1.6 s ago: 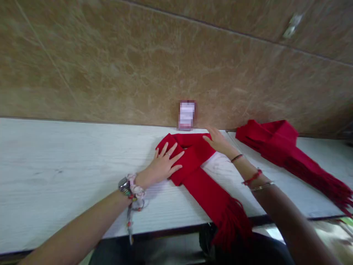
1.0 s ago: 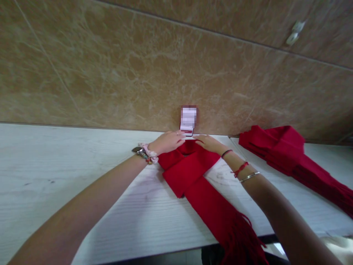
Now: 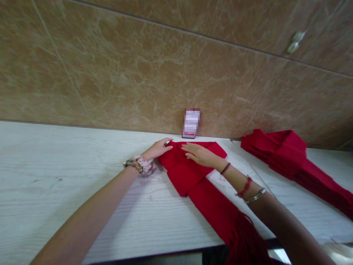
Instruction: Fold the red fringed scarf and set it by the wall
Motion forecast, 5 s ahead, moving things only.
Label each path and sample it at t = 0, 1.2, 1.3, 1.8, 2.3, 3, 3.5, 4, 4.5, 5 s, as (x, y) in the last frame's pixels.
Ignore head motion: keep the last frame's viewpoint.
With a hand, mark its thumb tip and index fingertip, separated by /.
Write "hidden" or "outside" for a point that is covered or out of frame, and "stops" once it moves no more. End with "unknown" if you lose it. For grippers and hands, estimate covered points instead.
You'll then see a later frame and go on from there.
left hand: (174, 146)/(174, 141) (176, 149)/(176, 151) (175, 150)/(177, 148) (175, 177)/(179, 168) (179, 197)/(177, 193) (179, 194)/(180, 196) (181, 177)/(184, 167) (186, 180)/(192, 168) (197, 179)/(203, 170) (207, 173)/(205, 168)
right hand: (186, 156)/(180, 151) (193, 154)/(190, 144) (191, 157)/(189, 142) (192, 185)/(186, 177) (192, 184)/(190, 186) (193, 183)/(190, 186) (191, 173)/(188, 161) (205, 166)/(202, 154) (209, 163)/(205, 151) (221, 160)/(215, 159)

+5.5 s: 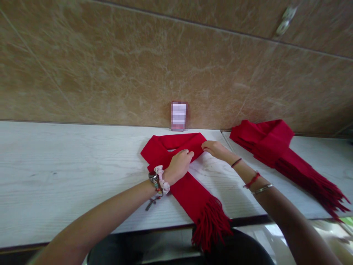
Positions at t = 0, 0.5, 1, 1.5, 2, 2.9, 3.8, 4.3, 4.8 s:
red fringed scarf: (178, 171) (179, 171) (179, 170) (178, 171) (178, 171) (180, 172) (183, 161) (174, 164) (175, 165)
left hand: (188, 159)/(191, 160) (191, 163)/(192, 167) (190, 169)/(196, 165) (176, 175)/(181, 164) (167, 186)/(173, 169) (157, 163)/(160, 149) (171, 170)/(181, 162) (154, 177)/(172, 173) (158, 178)/(167, 177)
right hand: (204, 148)/(202, 152) (205, 153)/(201, 155) (197, 151)/(194, 141) (193, 151)/(187, 144) (182, 178)/(175, 165) (169, 180)/(166, 159) (188, 159)/(184, 149) (186, 163)/(184, 152) (178, 158)/(174, 149)

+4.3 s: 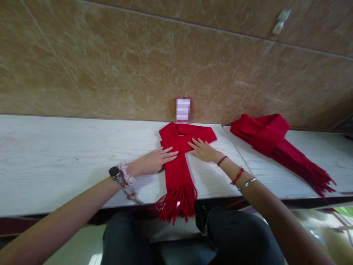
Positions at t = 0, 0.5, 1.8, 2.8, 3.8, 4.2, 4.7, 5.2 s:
left hand: (162, 163)/(178, 160) (166, 163)/(174, 164) (170, 164)/(184, 161) (173, 158)/(178, 147) (178, 137)/(182, 137) (179, 132)/(180, 132) (177, 134)/(180, 134) (171, 132)/(172, 127)
right hand: (190, 152)/(188, 143) (183, 148)/(179, 140) (193, 145)/(188, 137) (190, 151)/(184, 143) (189, 138)/(188, 133) (189, 136)/(190, 132) (190, 134)/(192, 128) unknown

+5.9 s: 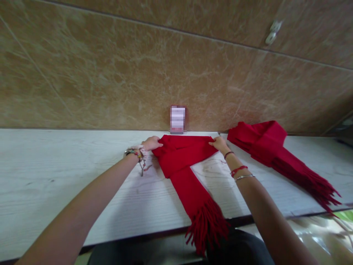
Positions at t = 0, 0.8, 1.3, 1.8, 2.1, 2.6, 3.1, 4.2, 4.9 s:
red fringed scarf: (182, 165) (181, 166) (226, 161) (281, 138) (262, 143) (270, 141) (269, 141) (265, 141) (265, 141)
stack of folded red scarves: (274, 152) (274, 152) (274, 152) (274, 152) (274, 152) (274, 152) (274, 152) (274, 152) (265, 149)
left hand: (166, 145)/(163, 143) (168, 145)/(163, 137) (209, 137)/(211, 133) (265, 117)/(262, 117) (246, 124)/(240, 119) (251, 141)/(260, 132) (247, 144)/(263, 135) (256, 148)/(269, 144) (280, 158)/(288, 159)
right hand: (209, 143)/(211, 144) (205, 144)/(207, 144) (269, 136)/(268, 129) (319, 94)/(318, 93) (278, 120)/(276, 118) (277, 141)/(279, 129) (277, 151)/(269, 142) (311, 171)/(294, 160) (290, 180)/(290, 161)

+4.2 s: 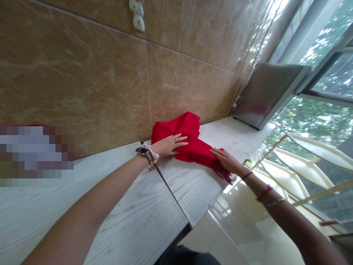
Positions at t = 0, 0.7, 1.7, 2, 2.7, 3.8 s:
red fringed scarf: (185, 141) (186, 140) (149, 167) (155, 161) (156, 161) (141, 163)
stack of folded red scarves: (184, 157) (184, 151) (145, 193) (150, 186) (150, 184) (134, 190)
left hand: (179, 152)/(188, 143) (199, 154)/(205, 152) (142, 199)/(160, 181) (117, 175)/(133, 160) (130, 150)/(134, 139) (111, 174)/(116, 173)
right hand: (220, 156)/(209, 151) (210, 169)/(208, 151) (181, 164)/(182, 150) (164, 132)/(171, 123) (153, 131)/(158, 126) (135, 164)/(133, 159)

